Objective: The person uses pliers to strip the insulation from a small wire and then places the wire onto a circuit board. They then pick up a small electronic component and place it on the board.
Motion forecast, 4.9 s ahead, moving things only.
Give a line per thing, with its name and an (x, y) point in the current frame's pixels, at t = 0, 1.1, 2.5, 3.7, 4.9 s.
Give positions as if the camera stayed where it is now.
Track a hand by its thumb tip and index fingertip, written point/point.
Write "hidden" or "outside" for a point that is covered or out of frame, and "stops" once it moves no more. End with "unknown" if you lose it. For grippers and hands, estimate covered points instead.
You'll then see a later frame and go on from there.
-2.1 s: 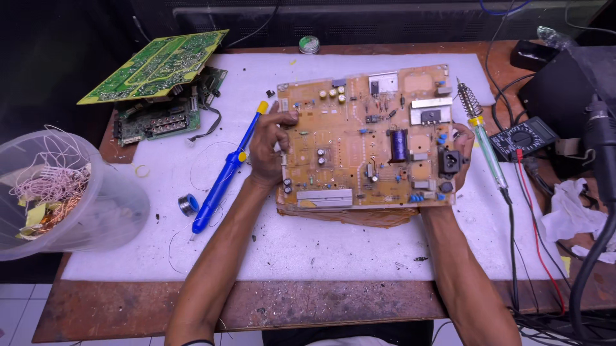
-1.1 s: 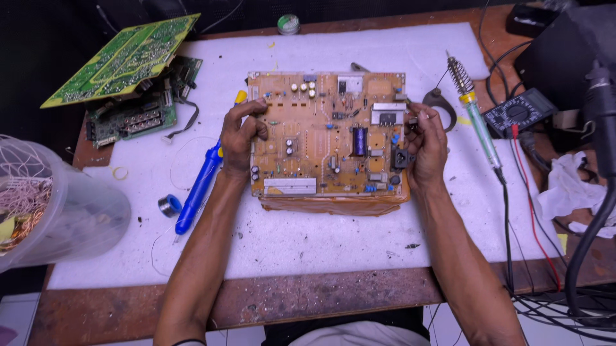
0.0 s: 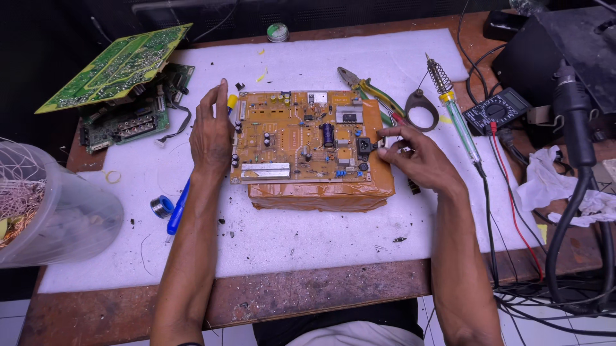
small white and black electronic component: (381, 144) (360, 144) (353, 150) (349, 151) (355, 151)
left hand: (220, 118)/(221, 81) (358, 152)/(357, 136) (345, 159)/(352, 139) (343, 156)/(354, 142) (346, 145)/(352, 143)
right hand: (378, 151)/(380, 131) (364, 148)/(364, 134) (360, 154)/(363, 141) (356, 156)/(357, 146) (357, 156)/(359, 139)

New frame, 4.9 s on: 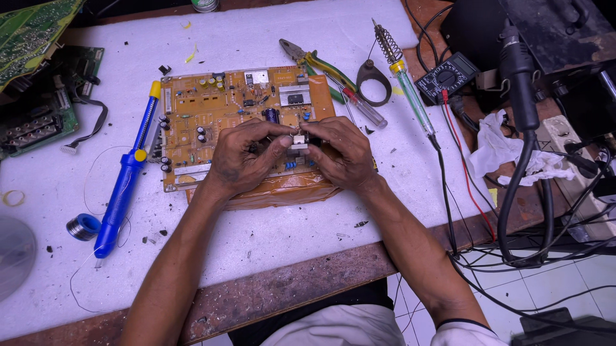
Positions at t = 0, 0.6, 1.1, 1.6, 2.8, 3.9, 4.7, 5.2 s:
small white and black electronic component: (299, 140) (301, 139) (302, 140) (281, 118) (281, 119) (282, 117) stops
left hand: (289, 136)/(296, 132) (295, 144)/(298, 124) (296, 150)/(292, 143) (274, 128)/(271, 124) (275, 124)/(280, 110) (279, 127)/(275, 106) (277, 123)/(280, 103) (281, 127)/(281, 102)
right hand: (303, 146)/(303, 127) (306, 142)/(301, 127) (305, 151)/(300, 127) (284, 125)/(280, 105) (290, 126)/(288, 106) (292, 123)/(292, 103) (290, 124)/(290, 98) (293, 124)/(295, 102)

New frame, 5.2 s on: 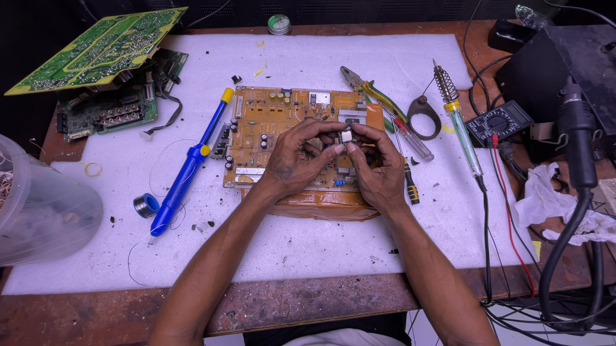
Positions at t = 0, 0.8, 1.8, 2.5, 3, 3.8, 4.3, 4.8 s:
left hand: (341, 145)/(345, 123) (334, 145)/(342, 125) (336, 147)/(344, 128) (342, 151)/(339, 130) (340, 152)/(338, 134) (345, 153)/(340, 135) (341, 149)/(343, 128) (341, 147)/(345, 129)
right hand: (350, 145)/(356, 125) (347, 146)/(355, 127) (349, 145)/(354, 125) (350, 144)/(351, 123) (353, 147)/(350, 127) (358, 145)/(349, 148) (359, 144)/(351, 149) (361, 143)/(354, 143)

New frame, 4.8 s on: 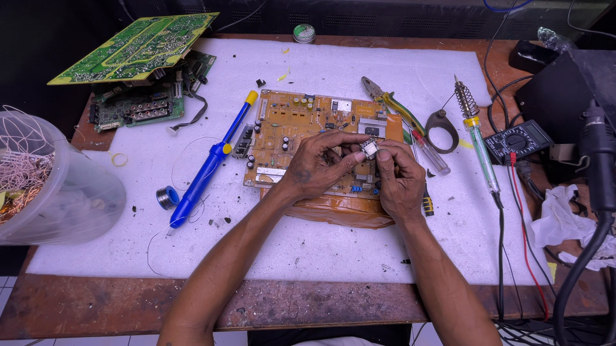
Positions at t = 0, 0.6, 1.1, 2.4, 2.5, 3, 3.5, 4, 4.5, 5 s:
orange circuit board with green underside: (320, 142) (320, 142) (320, 142) (347, 111) (346, 114) (335, 124) (339, 119) (349, 130) (323, 157) (322, 158)
small white and black electronic component: (370, 148) (301, 117) hidden hidden hidden hidden hidden (249, 178) stops
left hand: (363, 154)/(369, 136) (294, 116)/(294, 108) (229, 156)/(221, 140) (267, 133)/(261, 120) (267, 134)/(261, 122) (264, 141)/(260, 129) (264, 140)/(255, 125) (208, 138)/(249, 106) (253, 161)/(253, 117) (253, 160)/(249, 115)
right hand: (382, 151)/(375, 150) (447, 134)/(426, 130) (396, 140)/(407, 127) (417, 147)/(440, 118) (418, 147)/(440, 119) (416, 145)/(428, 121) (420, 145)/(432, 121) (492, 152)/(446, 127) (425, 143)/(395, 149) (445, 129)/(427, 132)

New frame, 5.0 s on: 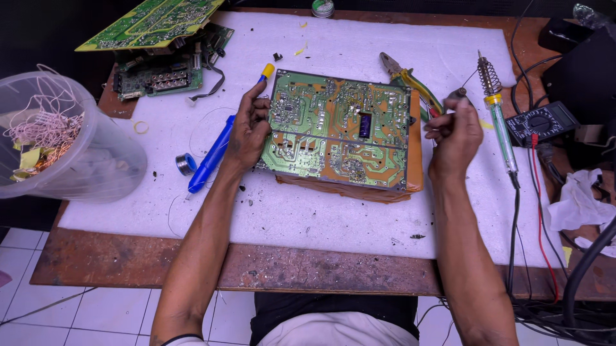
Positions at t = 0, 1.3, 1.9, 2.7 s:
green and yellow soldering iron: (498, 117) hidden (525, 143) (464, 147)
thin solder wire strand: (169, 214) (169, 214) (171, 230) hidden
left hand: (267, 129)/(265, 84) (198, 202)/(184, 177) (198, 292)/(217, 281) (301, 203)/(315, 186)
right hand: (464, 102)/(444, 106) (540, 155)/(538, 147) (538, 162)/(544, 156) (429, 184)/(461, 163)

